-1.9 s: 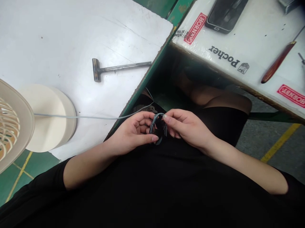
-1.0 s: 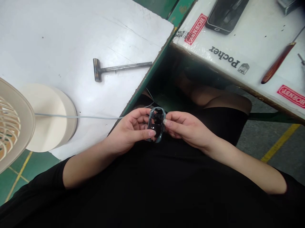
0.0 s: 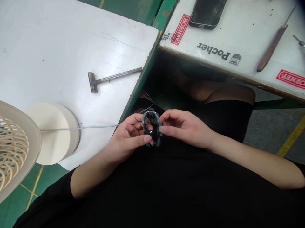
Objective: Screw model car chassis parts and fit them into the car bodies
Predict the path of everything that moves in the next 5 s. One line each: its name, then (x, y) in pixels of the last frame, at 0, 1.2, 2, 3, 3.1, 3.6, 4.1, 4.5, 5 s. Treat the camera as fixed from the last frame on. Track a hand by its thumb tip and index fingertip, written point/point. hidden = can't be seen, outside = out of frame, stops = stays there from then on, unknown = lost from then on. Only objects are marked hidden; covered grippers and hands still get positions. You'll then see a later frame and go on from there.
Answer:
blue-grey model car body: (152, 128) (164, 153) (161, 149) (161, 138) (161, 136) (157, 141) (146, 132) (144, 126) (141, 122)
short metal screwdriver: (302, 46) (302, 46) (302, 46) (302, 46) (302, 46) (302, 46) (302, 46) outside (239, 90)
left hand: (153, 138)/(150, 124) (158, 162)/(158, 165) (156, 160)/(158, 149) (155, 134)/(161, 131) (155, 133)/(160, 131) (153, 135)/(161, 131) (141, 121)/(148, 123) (140, 119)/(141, 118) (136, 123)/(141, 120)
right hand: (156, 134)/(160, 128) (167, 151)/(165, 146) (171, 173)/(165, 153) (164, 134)/(160, 126) (165, 131)/(160, 125) (159, 123)/(157, 124) outside/(295, 48) outside unknown

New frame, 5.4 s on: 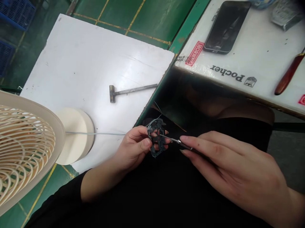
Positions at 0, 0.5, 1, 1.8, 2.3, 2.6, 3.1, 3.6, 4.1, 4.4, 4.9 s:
blue-grey model car body: (157, 137) (159, 138) (159, 137) (158, 139) (157, 140) (156, 139) (155, 135) (155, 131) stops
short metal screwdriver: (180, 143) (170, 143) (169, 141) (173, 141) (171, 142) (170, 143) (160, 139) (161, 135) (166, 136) (170, 138) (161, 135)
left hand: (153, 140)/(153, 136) (155, 142)/(155, 139) (157, 143)/(157, 125) (155, 139)/(159, 127) (156, 140)/(160, 128) (154, 143)/(157, 127) (153, 146)/(155, 126) (152, 143)/(153, 124) stops
right hand: (188, 151)/(178, 140) (180, 152)/(168, 140) (186, 153)/(169, 142) (180, 145)/(172, 149) (174, 157)/(170, 157) (172, 156)/(171, 154) (177, 152)/(163, 143) (170, 140)/(164, 141) (168, 139)/(162, 138) stops

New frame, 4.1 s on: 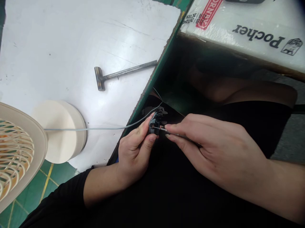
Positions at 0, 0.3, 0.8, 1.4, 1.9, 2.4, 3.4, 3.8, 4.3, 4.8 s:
blue-grey model car body: (155, 123) (155, 123) (154, 122) (153, 120) (160, 136) (166, 142) (170, 144) (166, 137) (166, 137) (165, 139)
short metal screwdriver: (169, 131) (175, 133) (163, 130) (179, 135) outside outside outside outside outside hidden
left hand: (154, 137)/(153, 115) (154, 137)/(153, 115) (154, 136)/(152, 114) (152, 134)/(151, 112) (165, 135)/(152, 117) (176, 138)/(165, 127) (171, 140)/(170, 126) (170, 142)/(164, 124) (170, 142)/(163, 126) (167, 138)/(163, 124)
right hand: (173, 134)/(164, 133) (173, 134)/(165, 134) (174, 135)/(164, 132) (167, 133)/(161, 129) outside (264, 92)/(257, 84) (173, 136)/(181, 141) (171, 149)/(176, 133) (172, 144)/(175, 142) (171, 145)/(173, 138)

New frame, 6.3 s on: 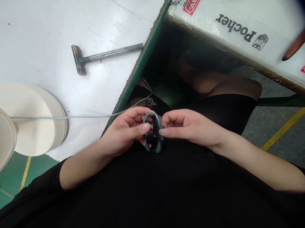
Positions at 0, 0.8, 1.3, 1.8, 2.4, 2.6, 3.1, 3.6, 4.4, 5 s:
blue-grey model car body: (153, 132) (152, 133) (152, 135) (150, 129) (150, 132) (150, 132) (151, 143) (148, 137) (148, 127) (147, 127)
left hand: (152, 126)/(154, 115) (152, 139)/(151, 134) (151, 140)/(146, 138) (153, 134)/(147, 129) (152, 123)/(146, 122) (151, 121)/(147, 121) (152, 127)/(153, 126) (153, 125)/(150, 124) (152, 122)/(144, 121) (151, 120)/(144, 119)
right hand: (158, 139)/(166, 134) (155, 146)/(162, 140) (155, 148)/(162, 143) (153, 143)/(162, 139) (154, 137)/(163, 136) (154, 135)/(161, 133) (152, 145)/(158, 135) (154, 139)/(161, 137) (153, 136)/(159, 131) (150, 137)/(156, 130)

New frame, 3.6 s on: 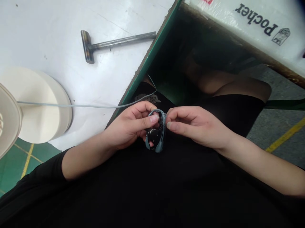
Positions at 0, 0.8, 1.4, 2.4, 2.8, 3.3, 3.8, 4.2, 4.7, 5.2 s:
blue-grey model car body: (155, 130) (155, 120) (155, 120) (156, 126) (156, 128) (159, 127) (162, 116) stops
left hand: (162, 117)/(158, 117) (160, 115)/(152, 113) (160, 112)/(151, 112) (161, 116)/(154, 115) (163, 118)/(157, 116) (165, 124)/(164, 111) (164, 126)/(162, 104) stops
right hand: (163, 130)/(168, 131) (159, 129)/(165, 125) (157, 130)/(162, 124) (159, 125)/(167, 126) (160, 125)/(163, 123) (163, 119)/(167, 113) (163, 111)/(167, 112) (164, 114)/(173, 122) (163, 115)/(178, 123) (164, 115)/(177, 122)

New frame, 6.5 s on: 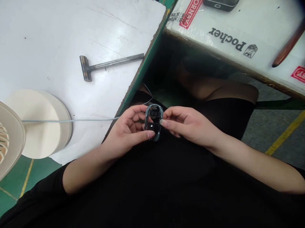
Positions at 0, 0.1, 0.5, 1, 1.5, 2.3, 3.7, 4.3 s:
left hand: (156, 134)/(150, 110) (156, 135)/(148, 112) (158, 141)/(146, 123) (158, 142)/(147, 124) (158, 141)/(147, 124) (157, 139)/(147, 122) (156, 137)/(150, 121) (155, 135)/(148, 119)
right hand: (155, 126)/(162, 126) (154, 129)/(161, 126) (152, 132)/(162, 129) (155, 133)/(161, 130) (154, 132)/(159, 129) (155, 130)/(161, 129) stops

